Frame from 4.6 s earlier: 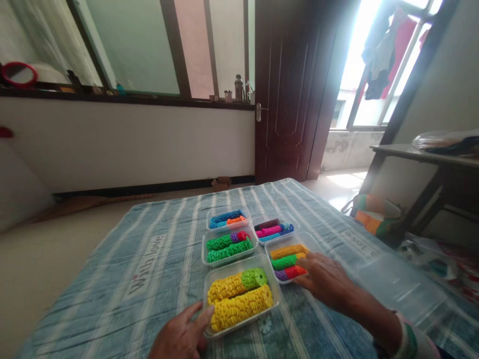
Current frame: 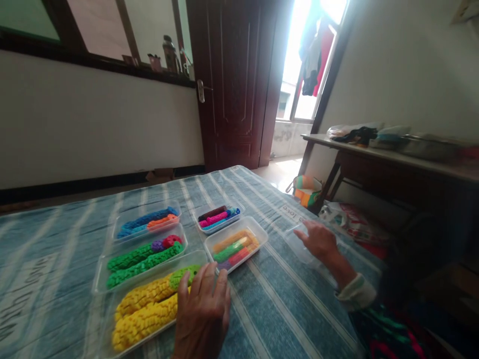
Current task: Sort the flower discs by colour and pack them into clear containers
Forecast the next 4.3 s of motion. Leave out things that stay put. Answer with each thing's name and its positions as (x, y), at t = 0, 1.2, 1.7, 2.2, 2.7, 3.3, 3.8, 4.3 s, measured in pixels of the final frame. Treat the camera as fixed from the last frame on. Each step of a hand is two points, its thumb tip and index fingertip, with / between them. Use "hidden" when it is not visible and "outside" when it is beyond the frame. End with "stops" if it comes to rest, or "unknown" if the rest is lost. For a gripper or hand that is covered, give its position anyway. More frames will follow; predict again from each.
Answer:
clear plastic lid: (311, 243) (273, 219) (215, 212) (217, 216) stops
clear plastic lid: hidden (311, 250) (311, 250) (311, 250) (311, 250) (317, 265) (201, 316) (169, 303)
left hand: (225, 285)/(228, 273) (250, 220)/(253, 222) (193, 218)/(194, 218) unknown
right hand: (296, 227)/(302, 223) (294, 211)/(294, 201) (236, 199)/(234, 197) (236, 205)/(235, 209) (281, 208)/(283, 208) (315, 236)/(320, 247) (241, 283)/(235, 258) (200, 268)/(204, 249)

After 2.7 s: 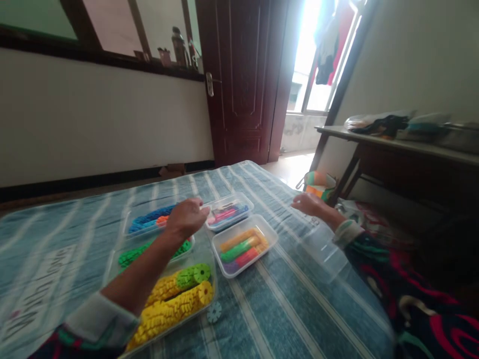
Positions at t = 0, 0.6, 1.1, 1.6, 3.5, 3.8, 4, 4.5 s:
clear plastic lid: (323, 249) (333, 269) (206, 323) (176, 303) (148, 336) stops
clear plastic lid: hidden hidden hidden hidden (322, 260) (298, 254) (256, 245) (101, 285)
left hand: (210, 211)/(208, 213) (327, 291)/(323, 289) (164, 313)/(165, 285) (133, 334)/(133, 343) unknown
right hand: (292, 205)/(294, 205) (331, 238)/(335, 250) (249, 293)/(243, 262) (207, 267)/(212, 247) (339, 240)/(339, 245) unknown

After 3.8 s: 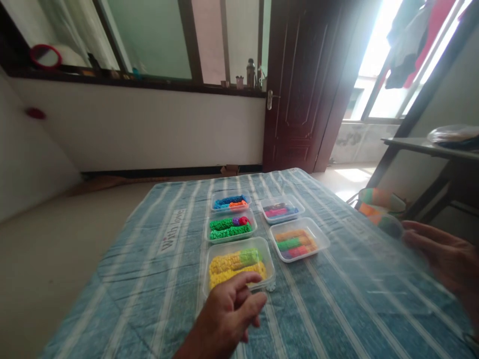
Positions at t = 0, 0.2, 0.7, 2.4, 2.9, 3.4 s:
clear plastic lid: (353, 251) (325, 223) (221, 225) (231, 224) stops
clear plastic lid: hidden hidden hidden (389, 287) (305, 237) (229, 191)
left hand: (267, 292)/(263, 280) (231, 248)/(246, 254) (195, 233)/(195, 229) (208, 225)/(204, 231) (216, 225)/(214, 226) (206, 196)/(207, 199)

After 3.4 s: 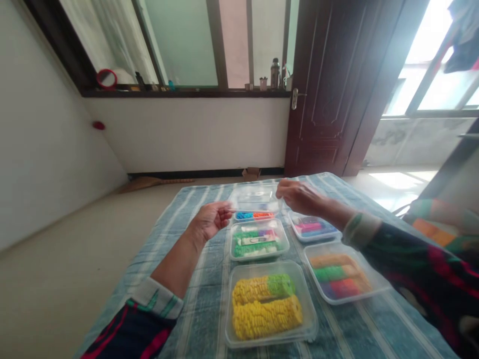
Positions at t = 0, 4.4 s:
clear plastic lid: (256, 197) (265, 299)

